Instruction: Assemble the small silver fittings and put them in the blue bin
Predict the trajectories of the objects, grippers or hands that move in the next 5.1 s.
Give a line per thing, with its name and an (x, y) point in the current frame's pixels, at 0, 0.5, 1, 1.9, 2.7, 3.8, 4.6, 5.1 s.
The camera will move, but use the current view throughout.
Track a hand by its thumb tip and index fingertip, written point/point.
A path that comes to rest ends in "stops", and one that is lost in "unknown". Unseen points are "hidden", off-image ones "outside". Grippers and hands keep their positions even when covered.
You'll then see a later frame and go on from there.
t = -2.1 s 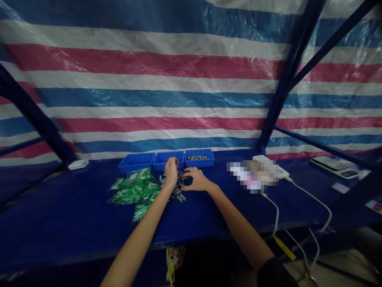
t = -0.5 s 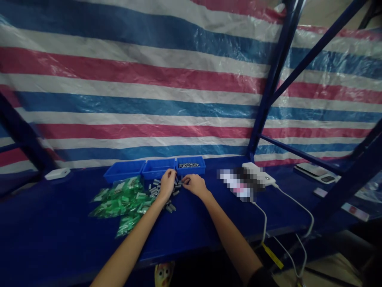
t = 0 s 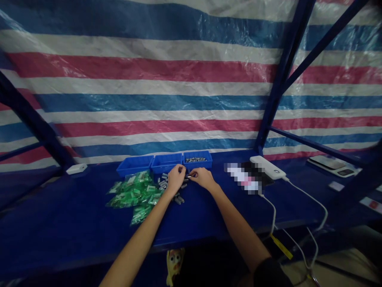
small silver fitting: (188, 176) (188, 164) (186, 161) hidden hidden hidden hidden hidden
small silver fitting: hidden hidden hidden hidden (187, 175) (188, 162) (173, 160) hidden
left hand: (184, 168)/(186, 170) (190, 164)/(192, 171) (187, 161)/(189, 168) (172, 159)/(171, 159) (181, 162)/(175, 157) (188, 163)/(189, 168) (174, 161)/(173, 158) (177, 160)/(177, 159)
right hand: (190, 178)/(189, 176) (190, 165)/(188, 161) (189, 164)/(187, 161) (191, 179)/(188, 175) (192, 179)/(188, 175) (190, 163)/(191, 159) (192, 174)/(187, 171) (190, 177)/(188, 175)

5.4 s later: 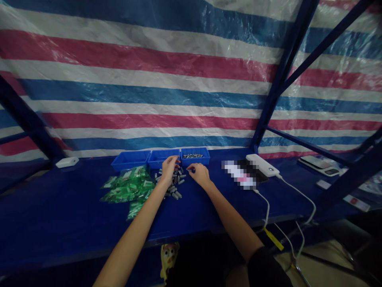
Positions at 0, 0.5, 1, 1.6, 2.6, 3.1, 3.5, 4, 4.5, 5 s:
small silver fitting: (187, 169) (186, 160) (186, 158) (169, 158) hidden hidden hidden hidden hidden hidden
small silver fitting: hidden hidden hidden hidden (187, 172) (185, 159) (186, 158) (183, 158) (171, 156) (172, 156)
left hand: (179, 156)/(180, 158) (187, 159)/(185, 165) (188, 159)/(190, 164) (169, 156)/(170, 155) (183, 160)/(184, 160) (185, 158)/(183, 166) (189, 159)/(190, 167) (185, 158)/(185, 161) (171, 155)/(170, 154) (176, 156)/(171, 153)
right hand: (190, 172)/(187, 170) (186, 163)/(186, 158) (188, 160)/(188, 153) (182, 176)/(182, 172) (188, 174)/(187, 172) (186, 163)/(187, 159) (187, 160)/(187, 154) (186, 162)/(185, 156) (181, 182)/(181, 177) (182, 184)/(181, 179)

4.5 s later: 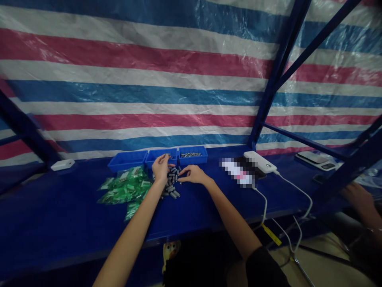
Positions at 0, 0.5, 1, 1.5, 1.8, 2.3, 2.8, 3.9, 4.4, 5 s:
small silver fitting: hidden hidden (185, 170) (182, 160) (183, 158) (181, 158) (181, 159) hidden hidden hidden
small silver fitting: hidden hidden hidden hidden hidden hidden hidden (183, 171) (183, 160) (182, 157)
left hand: (168, 154)/(167, 153) (173, 156)/(169, 153) (179, 157)/(179, 158) (182, 158)/(179, 160) (184, 157)/(182, 165) (181, 157)/(182, 164) (180, 156)/(180, 160) (174, 156)/(173, 152) (183, 158)/(182, 162) (184, 157)/(187, 164)
right hand: (179, 181)/(179, 176) (179, 183)/(179, 178) (188, 175)/(182, 168) (186, 166)/(183, 160) (184, 161)/(183, 155) (183, 160)/(182, 158) (184, 163)/(183, 158) (185, 173)/(182, 173) (185, 163)/(184, 157) (184, 159)/(184, 152)

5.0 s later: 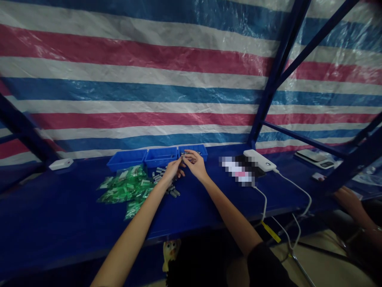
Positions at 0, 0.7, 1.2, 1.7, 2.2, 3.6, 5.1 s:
small silver fitting: (181, 156) (169, 153) hidden hidden hidden hidden hidden
small silver fitting: hidden hidden hidden (183, 167) (184, 168) (173, 156) hidden
left hand: (184, 156)/(186, 163) (169, 154)/(168, 152) (171, 154)/(172, 153) (180, 167)/(181, 164) (182, 169)/(184, 168) (174, 154)/(173, 156) (180, 155)/(177, 163)
right hand: (184, 158)/(184, 151) (178, 174)/(177, 167) (179, 175)/(178, 171) (186, 171)/(183, 168) (186, 171)/(184, 167) (176, 177)/(177, 171) (183, 165)/(183, 160)

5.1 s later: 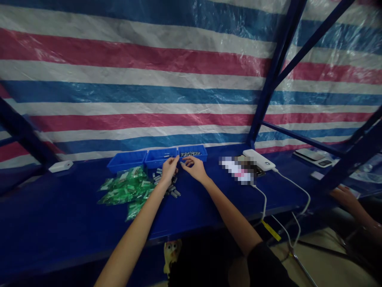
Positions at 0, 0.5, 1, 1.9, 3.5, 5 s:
left hand: (180, 156)/(177, 163) (184, 158)/(183, 165) (183, 155)/(185, 160) (183, 158)/(180, 160) unknown
right hand: (183, 166)/(183, 160) (182, 160)/(182, 155) (184, 156)/(181, 151) (182, 164)/(181, 160) (184, 168)/(184, 166) (175, 193)/(172, 180)

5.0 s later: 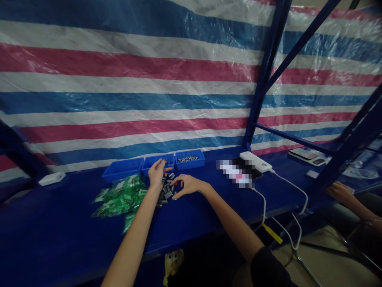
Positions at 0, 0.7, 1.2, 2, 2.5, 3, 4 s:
small silver fitting: hidden (175, 182) (179, 180) (178, 164) (179, 162) (160, 161) hidden
left hand: (165, 161)/(163, 158) (168, 162)/(170, 161) (164, 162)/(166, 161) (180, 163)/(182, 173) (180, 163)/(183, 167) (160, 161)/(162, 159) (167, 163)/(169, 161)
right hand: (174, 201)/(170, 187) (178, 186)/(174, 181) (180, 182)/(178, 177) (180, 166)/(181, 160) (181, 166)/(181, 160) (170, 192)/(170, 181) (172, 190)/(172, 184)

